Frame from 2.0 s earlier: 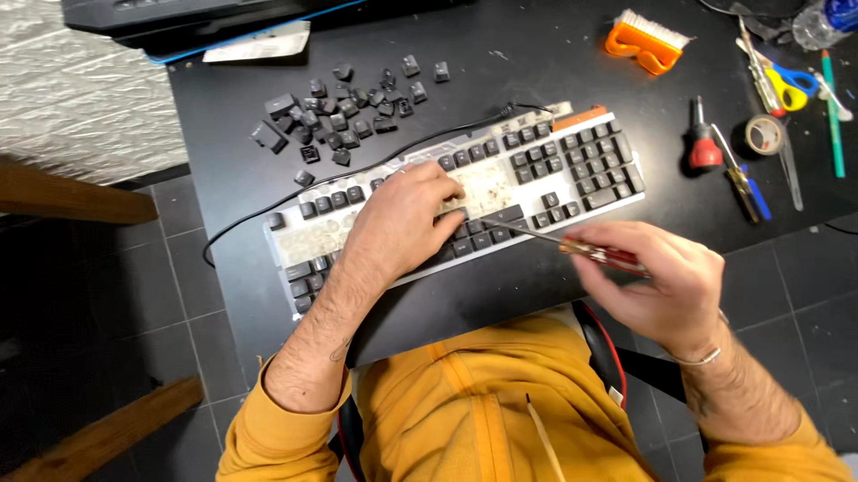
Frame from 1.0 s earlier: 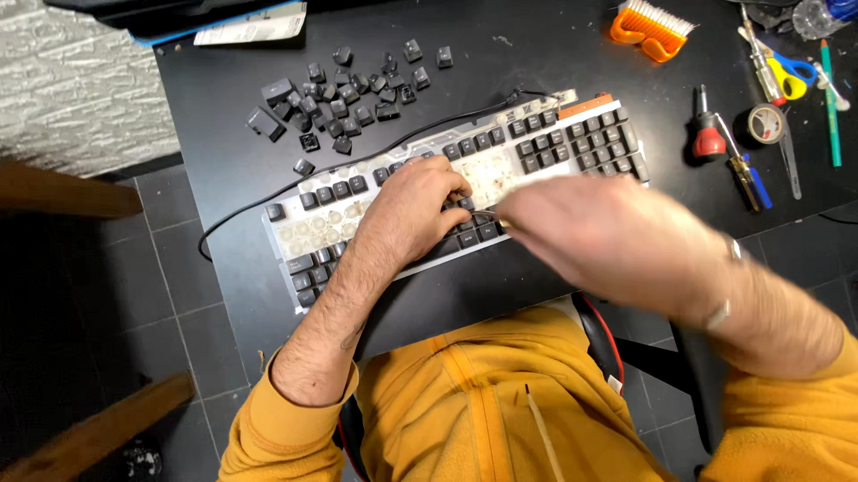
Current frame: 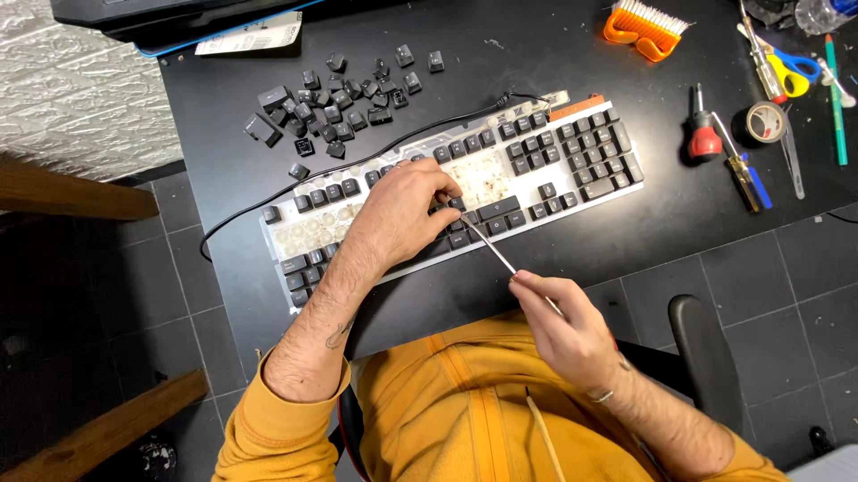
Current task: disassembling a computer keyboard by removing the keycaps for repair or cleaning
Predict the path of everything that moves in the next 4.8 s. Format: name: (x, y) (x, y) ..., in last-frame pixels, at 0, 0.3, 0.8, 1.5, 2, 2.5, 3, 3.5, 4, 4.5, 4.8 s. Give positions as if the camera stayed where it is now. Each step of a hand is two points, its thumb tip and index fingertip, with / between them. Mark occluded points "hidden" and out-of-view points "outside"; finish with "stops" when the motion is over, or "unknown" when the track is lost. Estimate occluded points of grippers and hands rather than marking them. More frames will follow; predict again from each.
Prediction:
red-handled flat screwdriver: (512, 270) (526, 260) (559, 207) (558, 221) (510, 232) (451, 200) (465, 249) (483, 278) (484, 281) (480, 276) (493, 278)
black keycap: (456, 204) (454, 192) (293, 109) hidden hidden hidden hidden hidden hidden hidden hidden
left hand: (456, 215)/(453, 199) (450, 203)/(451, 186) (294, 121)/(289, 103) (367, 142)/(378, 137) (437, 228)/(438, 203) (446, 238)/(439, 212) (446, 234)/(442, 206) (440, 221)/(440, 207) (438, 221)/(440, 206) (434, 219)/(439, 205) (424, 210)/(435, 200)
right hand: (524, 294)/(511, 282) (544, 283)/(537, 270) (567, 225)/(568, 219) (568, 233)/(588, 224) (514, 236)/(513, 210) (459, 199)/(451, 183) (490, 284)/(482, 284) (489, 313)/(494, 331) (491, 309)/(481, 314) (489, 310)/(482, 305) (499, 312)/(484, 307)

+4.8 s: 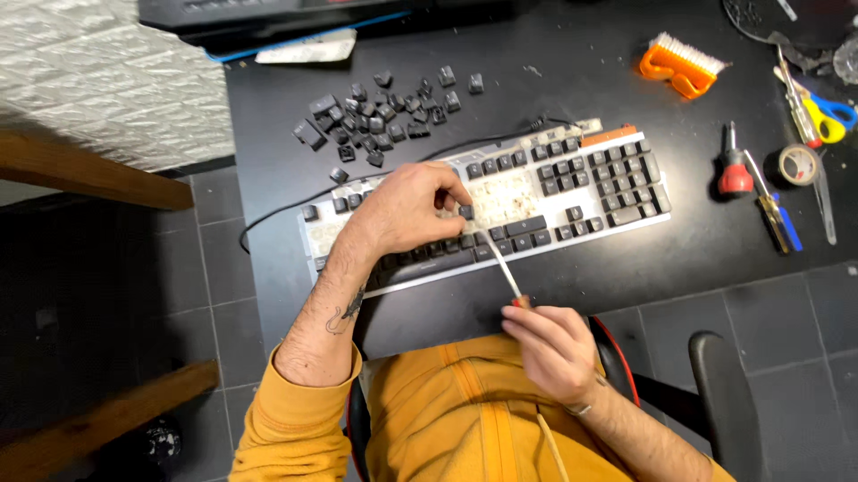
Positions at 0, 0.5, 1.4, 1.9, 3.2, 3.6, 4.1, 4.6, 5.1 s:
red-handled flat screwdriver: (516, 292) (548, 248) (544, 254) (495, 238) (504, 289) (503, 289) (548, 247) stops
black keycap: (466, 212) (391, 108) hidden hidden hidden hidden hidden hidden hidden
black keycap: (456, 228) (456, 228) (456, 228) (453, 228) (455, 225) (454, 226) (372, 132) (355, 125) hidden
left hand: (455, 221)/(465, 212) (390, 120)/(395, 103) (450, 240)/(458, 216) (453, 244)/(456, 222) (452, 237)/(455, 220) (448, 236)/(456, 221) (373, 144)/(372, 125) (356, 139)/(356, 120) (421, 197)/(442, 182)
right hand: (520, 325)/(505, 320) (555, 284)/(538, 290) (554, 256)/(576, 243) (509, 248)/(507, 224) (516, 309)/(507, 300) (515, 310)/(508, 292) (564, 259)/(562, 241) (557, 260)/(559, 247) (554, 261)/(575, 254)

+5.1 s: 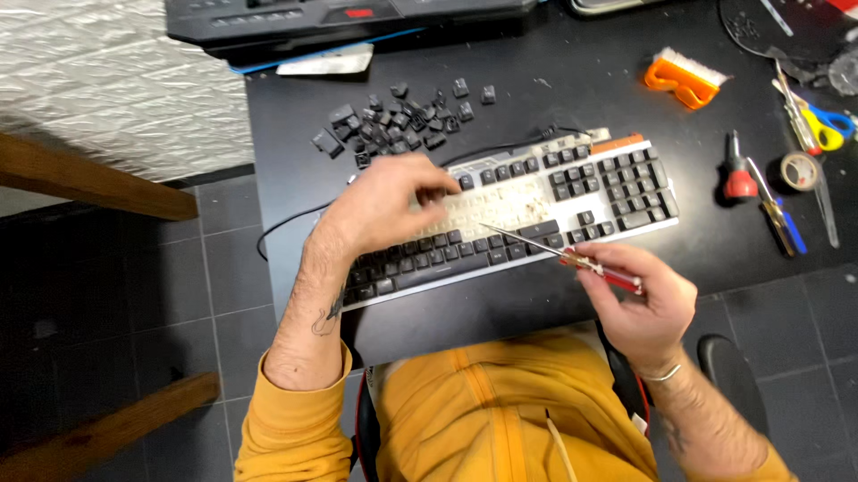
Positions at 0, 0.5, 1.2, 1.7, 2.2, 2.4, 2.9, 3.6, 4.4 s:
red-handled flat screwdriver: (564, 254) (500, 238) (481, 271) (493, 297) (509, 296) (549, 268) (544, 258) (376, 417) (489, 260)
black keycap: (454, 236) (453, 236) (457, 236) (456, 236) (450, 228) (416, 183) (328, 155) hidden hidden
left hand: (440, 203)/(460, 189) (448, 255)/(453, 229) (453, 245)/(457, 232) (450, 242)/(453, 232) (448, 235)/(452, 223) (416, 198)/(416, 176) (332, 163)/(335, 151) (418, 190)/(413, 159) (439, 255)/(437, 238)
right hand: (570, 265)/(592, 258) (508, 242)/(503, 214) (496, 304)/(494, 302) (499, 331)/(505, 344) (511, 316)/(522, 335) (554, 283)/(564, 302) (555, 279)/(563, 285) (559, 434)/(522, 432) (508, 278)/(501, 275)

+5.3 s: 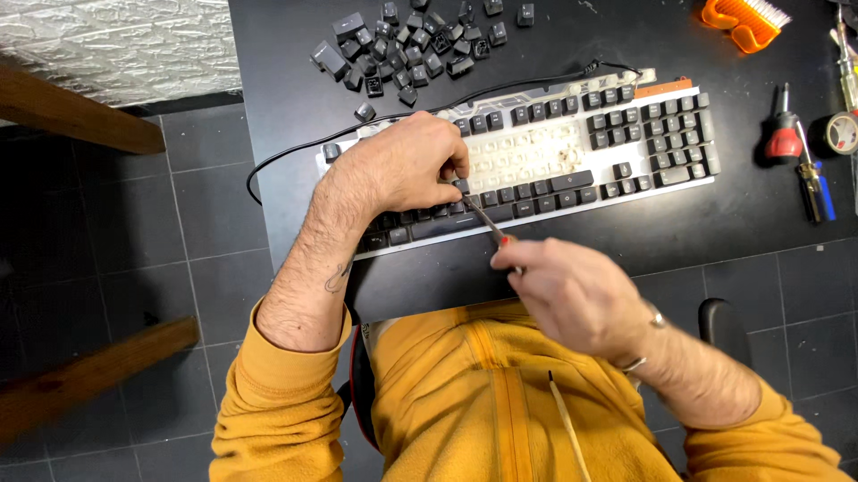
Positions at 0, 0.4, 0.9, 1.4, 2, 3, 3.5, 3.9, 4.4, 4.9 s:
red-handled flat screwdriver: (501, 238) (504, 263) (509, 257) (572, 215) (583, 207) (583, 239) (537, 238) (512, 219) (502, 235) (519, 266)
black keycap: (461, 186) (461, 187) (459, 183) (437, 78) hidden hidden hidden hidden hidden hidden
left hand: (456, 196)/(458, 181) (456, 194)/(457, 180) (455, 191)/(455, 177) (431, 94)/(438, 68) (424, 142)/(404, 123) (456, 209)/(454, 185) (460, 223)/(454, 193) (459, 221)/(455, 196) (457, 211)/(456, 194) (455, 208)/(453, 196)
right hand: (517, 275)/(515, 290) (507, 301)/(514, 319) (516, 295)/(521, 282) (576, 244)/(577, 233) (595, 236)/(597, 226) (590, 250)/(603, 251) (542, 245)/(548, 245) (517, 221)/(516, 219) (521, 261)/(512, 249) (541, 297)/(531, 283)

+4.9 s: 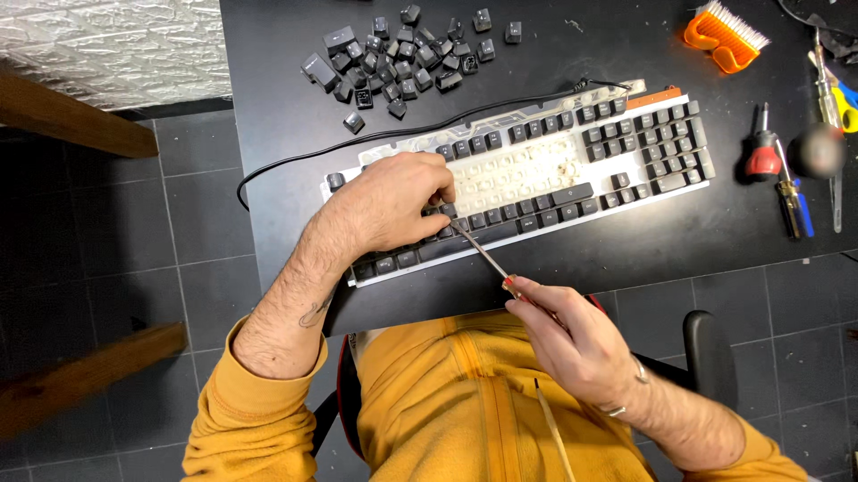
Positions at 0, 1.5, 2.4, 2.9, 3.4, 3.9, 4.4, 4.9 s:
red-handled flat screwdriver: (507, 278) (590, 215) (543, 240) (484, 222) (456, 236) (476, 281) (491, 280) (542, 265)
black keycap: (448, 210) (433, 105) hidden hidden hidden hidden hidden hidden
black keycap: (436, 211) (436, 211) (436, 211) (428, 216) (428, 214) (430, 215) (433, 212) (439, 190)
left hand: (445, 219)/(443, 207) (418, 119)/(423, 104) (426, 215)/(454, 158) (430, 233)/(448, 207) (430, 230)/(442, 215) (432, 230)/(442, 214) (430, 227)/(440, 212) (432, 211)/(449, 187)
right hand: (529, 309)/(518, 295) (596, 227)/(603, 225) (556, 251)/(590, 230) (492, 233)/(492, 206) (472, 257)/(471, 252) (478, 315)/(485, 326) (501, 298)/(495, 308) (549, 277)/(552, 287)

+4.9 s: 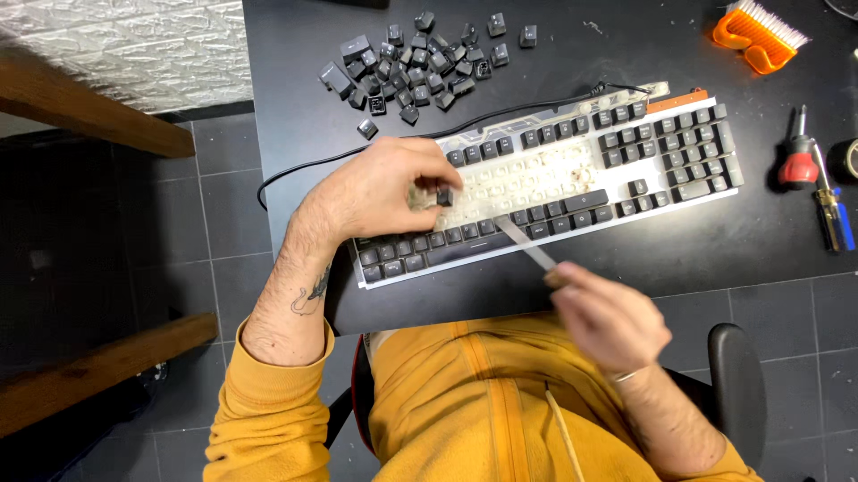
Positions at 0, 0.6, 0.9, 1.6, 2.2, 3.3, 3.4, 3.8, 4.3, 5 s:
red-handled flat screwdriver: (551, 270) (612, 233) (611, 230) (535, 267) (460, 232) (465, 286) (467, 287) (476, 288) (481, 280) (578, 232)
black keycap: (444, 195) (415, 78) (414, 74) hidden hidden hidden hidden hidden hidden hidden
black keycap: (423, 223) (423, 223) (423, 223) (423, 223) (425, 222) (424, 219) (423, 219) (422, 219) (420, 219) (405, 111)
left hand: (439, 215)/(457, 191) (412, 97)/(422, 60) (414, 88)/(421, 43) (417, 229)/(427, 206) (416, 234)/(425, 215) (410, 223)/(421, 214) (410, 223)/(421, 214) (410, 223)/(419, 216) (410, 223)/(420, 217) (412, 121)/(409, 105)
right hand: (558, 283)/(560, 293) (608, 240)/(615, 252) (607, 238)/(617, 249) (541, 276)/(554, 263) (464, 250)/(462, 211) (490, 327)/(479, 319) (491, 322)/(478, 312) (488, 313)/(487, 298) (506, 306)/(488, 298) (587, 252)/(587, 251)

